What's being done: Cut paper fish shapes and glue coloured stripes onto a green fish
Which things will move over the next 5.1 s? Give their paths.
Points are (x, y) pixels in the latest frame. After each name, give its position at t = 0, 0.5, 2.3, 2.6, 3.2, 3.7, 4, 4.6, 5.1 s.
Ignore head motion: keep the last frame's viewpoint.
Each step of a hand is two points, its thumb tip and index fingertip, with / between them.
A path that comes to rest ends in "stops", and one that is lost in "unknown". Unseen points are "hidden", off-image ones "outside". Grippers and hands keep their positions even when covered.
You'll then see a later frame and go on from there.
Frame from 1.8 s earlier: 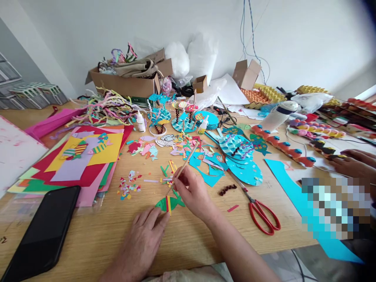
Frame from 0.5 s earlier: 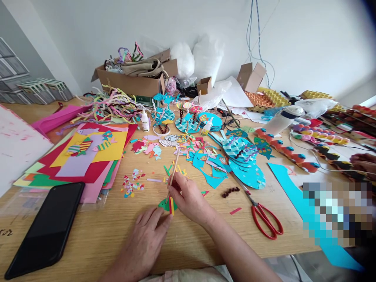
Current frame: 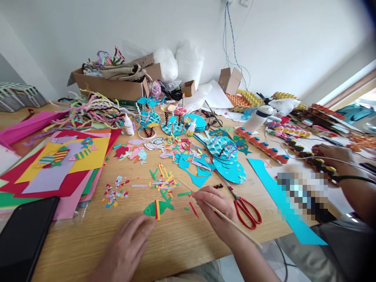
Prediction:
long wooden skewer: (216, 211) (223, 221) (219, 226) stops
left hand: (142, 234)/(157, 222) (174, 209)/(179, 217) unknown
right hand: (198, 198)/(190, 198) (225, 218)/(210, 208) (228, 207)/(222, 208) (208, 207)/(202, 208) (182, 191)/(178, 192) (168, 168)/(166, 166) (163, 169)/(164, 165) (165, 170)/(166, 165) (170, 161)/(166, 162)

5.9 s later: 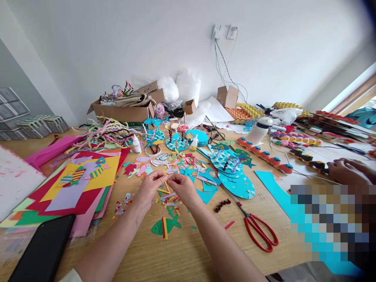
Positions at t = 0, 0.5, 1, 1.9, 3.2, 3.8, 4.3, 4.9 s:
long wooden skewer: (227, 246) (227, 246) (227, 246) (227, 246) (227, 246) (227, 246) (227, 247) (216, 204)
yellow paper strip: (167, 177) (166, 186) (165, 193) (161, 228) stops
left hand: (168, 177)/(166, 180) (165, 179)/(161, 179) (165, 189)/(162, 190) (159, 219)/(160, 224) (159, 219)/(161, 224) (159, 217)/(162, 222) (156, 240)/(166, 244) (153, 250)/(163, 239)
right hand: (168, 182)/(167, 186) (172, 187)/(166, 184) (169, 198)/(165, 201) (164, 235)/(164, 243) (164, 236)/(163, 242) (173, 239)/(172, 244) (230, 246)/(230, 251) (210, 218)/(205, 215)

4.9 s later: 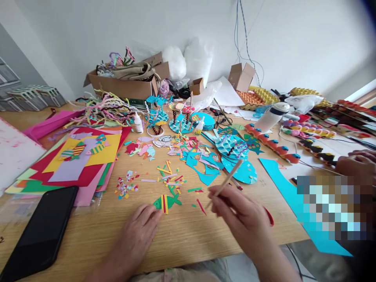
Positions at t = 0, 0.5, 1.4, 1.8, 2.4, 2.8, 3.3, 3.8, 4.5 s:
long wooden skewer: (223, 186) (168, 188) (165, 171) (164, 172) (162, 173) (175, 159) (237, 228) (236, 224) (240, 223)
left hand: (154, 222)/(164, 213) (154, 225)/(165, 214) (156, 224)/(165, 215) (157, 223)/(165, 215) (156, 223)/(166, 214) (154, 224)/(165, 214) (149, 228)/(162, 218) (188, 201)/(190, 209) (201, 196)/(198, 201)
right hand: (215, 199)/(210, 195) (167, 197)/(165, 202) (166, 182)/(164, 186) (165, 183)/(164, 187) (164, 185)/(163, 189) (173, 173)/(171, 177) (235, 232)/(229, 235) (229, 224)/(226, 225) (229, 224)/(226, 228)

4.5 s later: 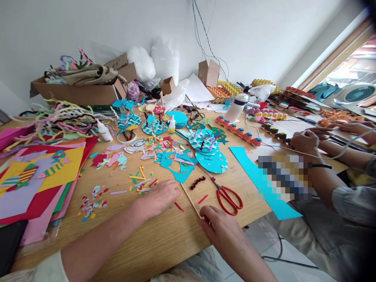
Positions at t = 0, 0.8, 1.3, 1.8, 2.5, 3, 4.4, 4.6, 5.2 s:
long red paper strip: (179, 206) (161, 227) (165, 209) (175, 206) stops
short red paper strip: hidden hidden hidden hidden hidden (154, 181) (137, 189) (136, 190) (132, 214)
left hand: (176, 196)/(174, 202) (151, 217)/(152, 225) (134, 198)/(138, 203) (126, 201)/(131, 205) (127, 205)/(130, 211) (128, 202)/(131, 209) (139, 186)/(134, 196) (139, 190)/(135, 197) (130, 211)/(129, 214)
right hand: (202, 218)/(201, 222) (167, 228)/(162, 236) (167, 210)/(166, 221) (178, 192)/(176, 195) (158, 177)/(157, 180) (158, 177)/(159, 179) (142, 193)/(140, 196) (141, 197)/(139, 199) (137, 220)/(135, 224)

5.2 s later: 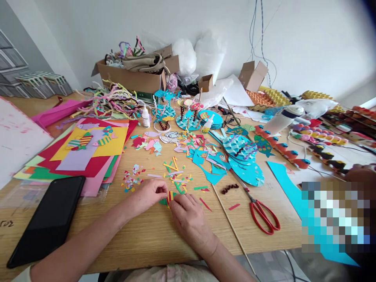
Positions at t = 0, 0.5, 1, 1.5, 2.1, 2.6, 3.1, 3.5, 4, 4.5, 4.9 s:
long wooden skewer: (233, 230) (233, 230) (233, 230) (233, 230) (233, 230) (233, 230) (232, 227) (232, 225) (230, 188) (184, 179) (176, 177)
left hand: (165, 195)/(165, 198) (164, 193)/(165, 198) (164, 192)/(166, 197) (164, 191)/(166, 197) (163, 191)/(166, 196) (161, 190)/(167, 193) (152, 201)/(164, 207) (151, 211)/(166, 205) (150, 216)/(167, 206) stops
right hand: (173, 205)/(169, 208) (170, 208)/(167, 210) (170, 208)/(167, 210) (171, 207)/(167, 209) (170, 208)/(167, 209) (168, 210)/(167, 213) (228, 213)/(230, 215) (238, 221)/(237, 229) (213, 193)/(206, 195) (178, 184)/(174, 188) (172, 185)/(170, 190)

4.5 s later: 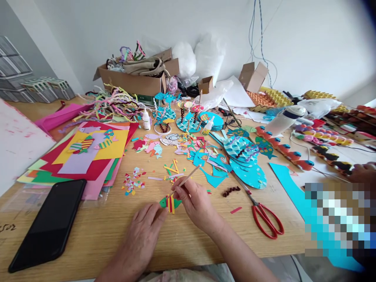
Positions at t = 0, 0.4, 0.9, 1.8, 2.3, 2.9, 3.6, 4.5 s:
long wooden skewer: (184, 182) (176, 180) (174, 179) (181, 176) (180, 172) (178, 169) (258, 238) (242, 220)
left hand: (152, 220)/(168, 211) (153, 220)/(168, 211) (152, 220)/(167, 211) (152, 222)/(168, 212) (154, 221)/(172, 213) (154, 220)/(169, 211) (175, 206)/(184, 213) (191, 177)/(192, 183)
right hand: (178, 188)/(174, 192) (172, 188)/(170, 193) (172, 188)/(171, 194) (176, 189)/(175, 193) (175, 184)/(174, 188) (174, 179)/(172, 183) (254, 224)/(238, 213) (236, 214)/(226, 206)

